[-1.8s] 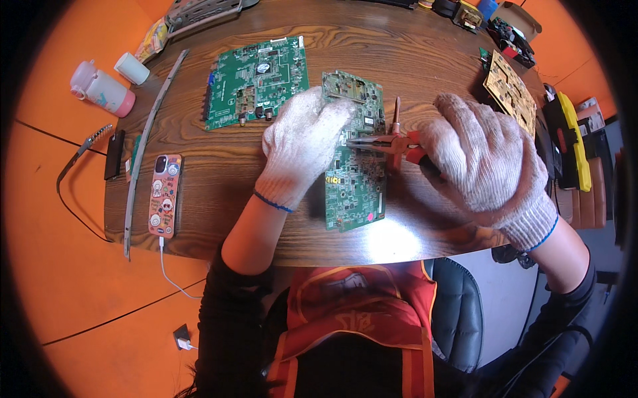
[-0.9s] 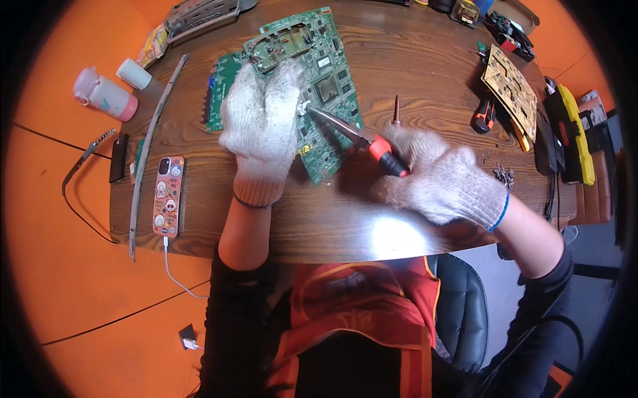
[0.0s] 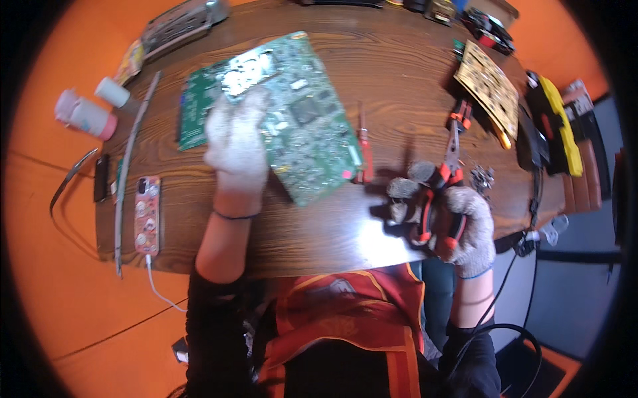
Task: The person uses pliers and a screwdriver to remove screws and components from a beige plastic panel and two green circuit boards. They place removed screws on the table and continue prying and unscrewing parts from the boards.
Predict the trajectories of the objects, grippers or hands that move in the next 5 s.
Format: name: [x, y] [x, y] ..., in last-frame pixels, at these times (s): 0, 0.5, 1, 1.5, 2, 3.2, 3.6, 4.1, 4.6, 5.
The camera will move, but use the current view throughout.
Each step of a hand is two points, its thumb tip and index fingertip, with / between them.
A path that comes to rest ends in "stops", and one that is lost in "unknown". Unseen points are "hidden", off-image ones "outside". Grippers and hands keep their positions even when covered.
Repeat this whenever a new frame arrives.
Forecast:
large green circuit board with pink sticker: [297, 117] [306, 122] [292, 106] [278, 96] [280, 93] [291, 95] [308, 104] [302, 92] [312, 110] [303, 106]
red and black long-nose pliers: [446, 179] [454, 147] [357, 139] [349, 136] [351, 136] [403, 188] [447, 191] [478, 178] [428, 139] [412, 124]
left hand: [255, 92]/[254, 78] [264, 105]/[259, 86] [263, 112]/[253, 95] [256, 107]/[248, 90] [273, 115]/[261, 98] [242, 103]/[246, 86] [249, 95]/[253, 72] [243, 86]/[252, 63] [259, 90]/[266, 65] [252, 90]/[251, 67]
right hand: [452, 194]/[414, 169] [439, 174]/[415, 126] [379, 156]/[375, 111] [367, 157]/[365, 118] [368, 150]/[372, 129] [418, 219]/[397, 207] [468, 197]/[436, 181] [479, 201]/[450, 168] [436, 154]/[441, 117] [424, 142]/[426, 113]

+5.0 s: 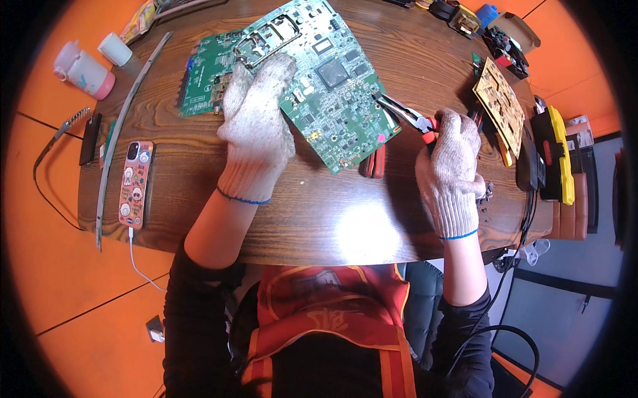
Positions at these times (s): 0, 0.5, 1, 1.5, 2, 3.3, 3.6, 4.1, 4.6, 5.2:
large green circuit board with pink sticker: [325, 88] [325, 109] [326, 123] [326, 138] [320, 136] [332, 128] [330, 128] [326, 135] [325, 139] [318, 124]
red and black long-nose pliers: [426, 126] [432, 131] [423, 142] [399, 157] [401, 169] [429, 163] [419, 161] [409, 167] [401, 182] [401, 159]
left hand: [274, 61]/[276, 38] [282, 62]/[277, 56] [298, 72]/[279, 69] [290, 84]/[298, 80] [304, 111]/[305, 84] [299, 83]/[309, 75] [303, 80]/[305, 73] [306, 87]/[299, 73] [316, 109]/[318, 89] [301, 83]/[301, 63]
right hand: [435, 146]/[442, 118] [445, 138]/[445, 103] [435, 138]/[430, 110] [411, 157]/[404, 134] [417, 171]/[411, 153] [439, 180]/[434, 141] [438, 172]/[428, 138] [426, 170]/[417, 152] [419, 200]/[406, 168] [420, 171]/[411, 144]

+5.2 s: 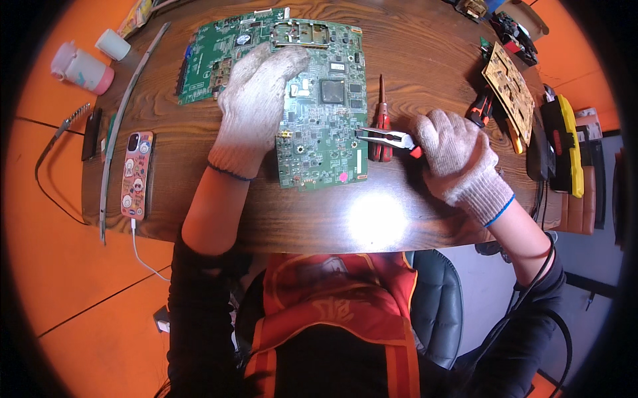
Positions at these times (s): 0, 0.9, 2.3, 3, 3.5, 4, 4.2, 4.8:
large green circuit board with pink sticker: [321, 106] [298, 89] [281, 52] [292, 58] [310, 77] [320, 94] [319, 99] [321, 104]
red and black long-nose pliers: [409, 143] [386, 163] [392, 83] [382, 109] [424, 108] [414, 115] [410, 124] [400, 145]
red-handled screwdriver: [381, 117] [381, 117] [381, 117] [383, 96] [379, 153] stops
left hand: [301, 65]/[301, 45] [253, 42]/[249, 31] [226, 44]/[225, 23] [248, 50]/[240, 29] [256, 44]/[265, 28] [275, 46]/[279, 41] [281, 49]/[273, 45] [288, 48]/[292, 42]
right hand: [429, 156]/[419, 127] [397, 195]/[397, 160] [401, 102]/[406, 76] [384, 134]/[392, 114] [433, 125]/[427, 86] [430, 118]/[418, 90] [428, 135]/[423, 110] [410, 156]/[412, 132]

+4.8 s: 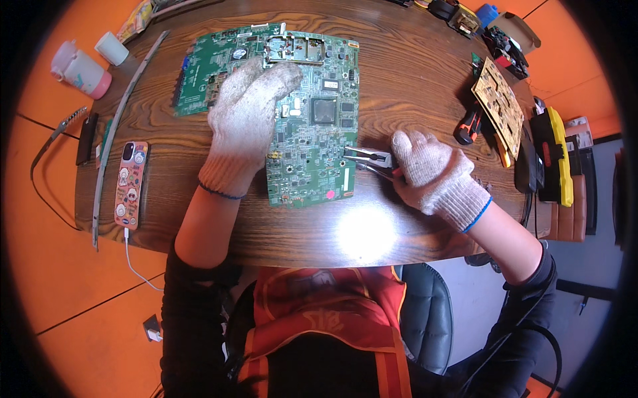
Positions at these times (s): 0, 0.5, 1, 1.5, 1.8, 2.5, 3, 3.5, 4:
large green circuit board with pink sticker: [313, 122] [308, 117] [291, 97] [306, 114] [308, 113] [307, 110] [310, 118] [315, 126] [307, 125]
red and black long-nose pliers: [389, 161] [387, 161] [397, 144] [430, 123] [431, 122] [398, 136] [396, 144] [398, 159] [394, 171]
left hand: [283, 67]/[287, 59] [266, 65]/[270, 58] [238, 59]/[247, 49] [263, 66]/[255, 61] [267, 64]/[253, 60] [264, 66]/[250, 62] [276, 65]/[259, 65] [286, 84]/[276, 65] [274, 67]/[276, 68]
right hand: [398, 173]/[401, 149] [396, 174]/[405, 157] [396, 167]/[405, 144] [415, 131]/[414, 102] [408, 131]/[409, 109] [419, 150]/[402, 114] [418, 156]/[405, 128] [418, 170]/[405, 138] [415, 192]/[399, 157]

